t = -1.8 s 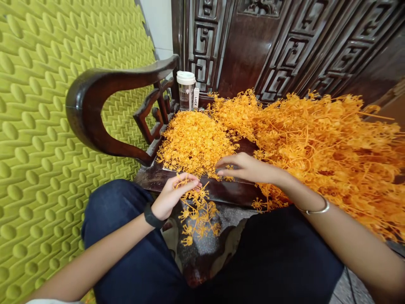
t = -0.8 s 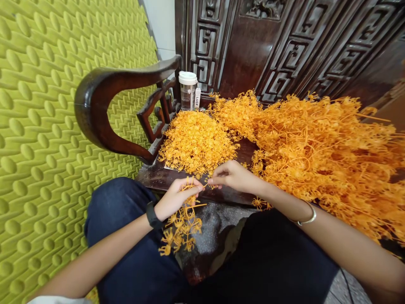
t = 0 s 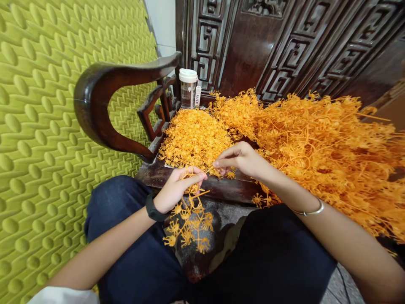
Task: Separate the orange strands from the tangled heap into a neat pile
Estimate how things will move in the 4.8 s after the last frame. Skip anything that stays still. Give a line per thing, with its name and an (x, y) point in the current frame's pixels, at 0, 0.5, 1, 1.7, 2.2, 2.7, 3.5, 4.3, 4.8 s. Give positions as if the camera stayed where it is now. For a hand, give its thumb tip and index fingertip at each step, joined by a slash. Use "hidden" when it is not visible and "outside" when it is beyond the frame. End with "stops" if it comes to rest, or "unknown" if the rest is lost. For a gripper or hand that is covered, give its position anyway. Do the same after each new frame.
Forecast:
orange plastic flower sprig: (191, 215) (195, 230) (192, 221) (189, 225) (190, 216) (183, 227) (183, 237) (190, 232) (188, 232)
left hand: (205, 177)/(205, 182) (209, 192)/(206, 196) (192, 170)/(202, 181) (196, 175)/(206, 186) (204, 189)/(206, 198) (206, 182)/(196, 204) (212, 199)/(208, 214) (184, 169)/(203, 184) (195, 177)/(205, 197)
right hand: (213, 163)/(218, 167) (305, 103)/(295, 108) (219, 166)/(217, 168) (198, 188)/(198, 189) (214, 183)/(214, 188) (222, 159)/(222, 164) (292, 105)/(294, 102) (191, 192)/(188, 183) (193, 193)/(198, 197)

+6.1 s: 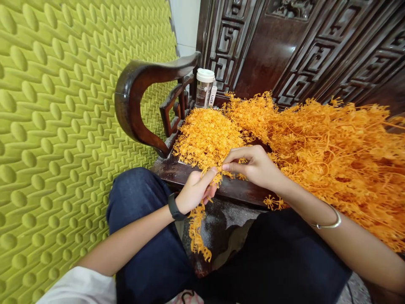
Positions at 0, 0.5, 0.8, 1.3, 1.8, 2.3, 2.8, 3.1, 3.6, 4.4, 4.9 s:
orange plastic flower sprig: (197, 216) (192, 225) (211, 236) (214, 221) (211, 222) (207, 228) (206, 228) (210, 228) (217, 222) (200, 206) (215, 199)
left hand: (218, 168)/(212, 199) (205, 185)/(202, 215) (206, 175)/(220, 192) (204, 172)/(218, 183) (212, 183)/(219, 200) (219, 190)/(214, 219) (207, 180)/(211, 203) (205, 177)/(218, 189) (197, 172)/(210, 164) (183, 181)/(198, 156) (182, 166)/(211, 174)

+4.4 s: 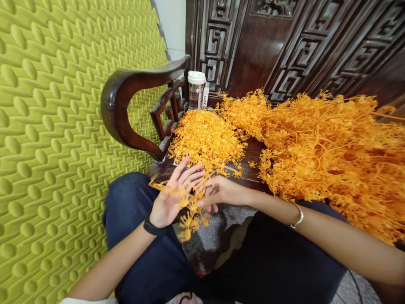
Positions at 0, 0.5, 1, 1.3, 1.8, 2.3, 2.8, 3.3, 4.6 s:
orange plastic flower sprig: (192, 207) (205, 199) (196, 187) (201, 194) (197, 205) (194, 201) (197, 200) (197, 202) (186, 208)
left hand: (170, 183)/(188, 157) (173, 168)/(203, 175) (193, 183)/(190, 177) (204, 197)/(201, 185) (208, 191)/(208, 198) (206, 188)/(205, 196) (200, 186)/(202, 189) (203, 190)/(205, 188) (198, 189)/(201, 195)
right hand: (198, 207)/(200, 204) (212, 188)/(199, 181) (218, 184)/(203, 186) (208, 179)/(207, 166) (208, 185)/(212, 179) (215, 176)/(219, 173) (265, 116)/(267, 109) (207, 183)/(206, 182) (277, 110)/(286, 116)

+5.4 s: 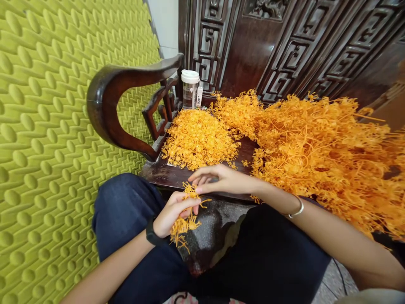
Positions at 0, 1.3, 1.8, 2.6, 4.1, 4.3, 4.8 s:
orange plastic flower sprig: (186, 216) (188, 220) (188, 221) (186, 209) (196, 235) (197, 234) (192, 201)
left hand: (201, 199)/(196, 215) (205, 204)/(197, 218) (206, 205)/(201, 216) (199, 186)/(195, 200) (213, 219)/(207, 234) (216, 219)/(209, 233) (222, 182)/(213, 195)
right hand: (198, 190)/(192, 184) (223, 140)/(225, 128) (195, 202)/(199, 201) (199, 173)/(202, 175) (348, 82)/(341, 71) (237, 145)/(237, 117) (220, 171)/(209, 162)

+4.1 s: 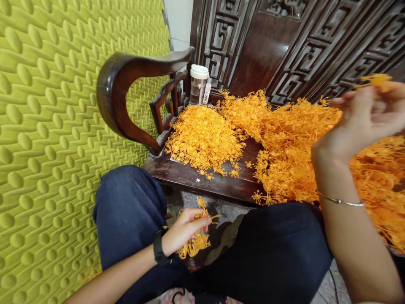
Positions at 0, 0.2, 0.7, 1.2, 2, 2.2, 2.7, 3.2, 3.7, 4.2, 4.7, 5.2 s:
orange plastic flower sprig: (196, 231) (198, 231) (195, 198) (193, 192) (194, 190) (191, 212) (208, 209) (206, 211) (199, 205) (192, 220) (205, 207) (200, 201)
left hand: (214, 217)/(207, 231) (217, 218)/(209, 231) (227, 181)/(216, 193) (216, 170)/(209, 184) (215, 168)/(208, 184) (210, 189)/(208, 205) (211, 196)/(219, 182) (219, 196)/(219, 188) (213, 185)/(214, 194) (212, 199)/(211, 209) (214, 191)/(218, 190) (211, 182)/(207, 181)
right hand: (370, 87)/(363, 74) (243, 145)/(246, 116) (226, 170)/(214, 160) (214, 162)/(217, 162) (271, 115)/(276, 119) (353, 91)/(350, 99) (230, 156)/(224, 151) (209, 183)/(210, 185) (208, 182)/(211, 179) (287, 111)/(291, 110) (226, 165)/(218, 147) (204, 196)/(202, 187)

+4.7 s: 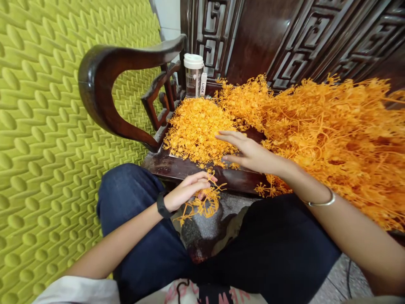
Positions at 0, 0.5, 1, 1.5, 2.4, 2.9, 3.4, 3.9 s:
orange plastic flower sprig: (204, 201) (199, 195) (196, 193) (192, 188) (199, 203) (192, 203) (192, 201) (192, 196)
left hand: (213, 184)/(217, 183) (208, 175)/(205, 174) (210, 181)/(208, 175) (206, 177)/(202, 171) (211, 197)/(210, 181) (209, 194)/(203, 183) (206, 182)/(203, 182) (205, 172)/(203, 174)
right hand: (224, 157)/(214, 139) (202, 189)/(200, 180) (208, 165)/(214, 164) (222, 141)/(226, 142) (226, 161)/(214, 141) (205, 189)/(203, 180) (206, 176)/(210, 175) (208, 166)/(214, 163)

